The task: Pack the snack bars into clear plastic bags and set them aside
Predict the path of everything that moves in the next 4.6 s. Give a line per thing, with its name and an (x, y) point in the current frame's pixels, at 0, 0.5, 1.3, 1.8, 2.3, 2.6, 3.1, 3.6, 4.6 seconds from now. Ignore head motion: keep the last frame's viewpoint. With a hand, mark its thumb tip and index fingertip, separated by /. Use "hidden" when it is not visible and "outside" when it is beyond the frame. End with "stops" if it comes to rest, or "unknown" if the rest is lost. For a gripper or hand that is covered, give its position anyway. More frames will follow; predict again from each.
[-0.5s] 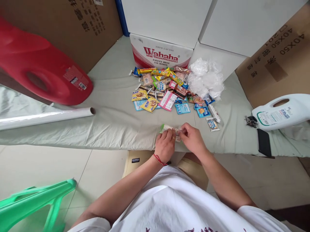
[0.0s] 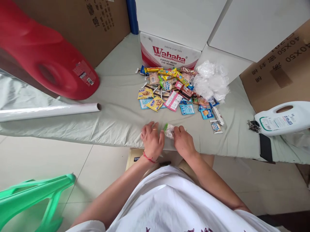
green-ended snack bar in clear plastic: (170, 131) (198, 134) (237, 103) (235, 80) hidden hidden hidden hidden (234, 80)
clear plastic bag: hidden hidden hidden hidden hidden (217, 84) (215, 92) (182, 127) (181, 133)
left hand: (163, 133)/(163, 128) (199, 157)/(209, 142) (142, 127)/(144, 122) (145, 130)/(146, 124) (144, 127)/(146, 126) (142, 127)/(145, 126) (144, 128)/(146, 127) (174, 130)/(170, 127) (184, 141)/(181, 144)
right hand: (175, 134)/(173, 134) (203, 139)/(198, 139) (240, 95)/(241, 94) (240, 77)/(238, 77) unknown

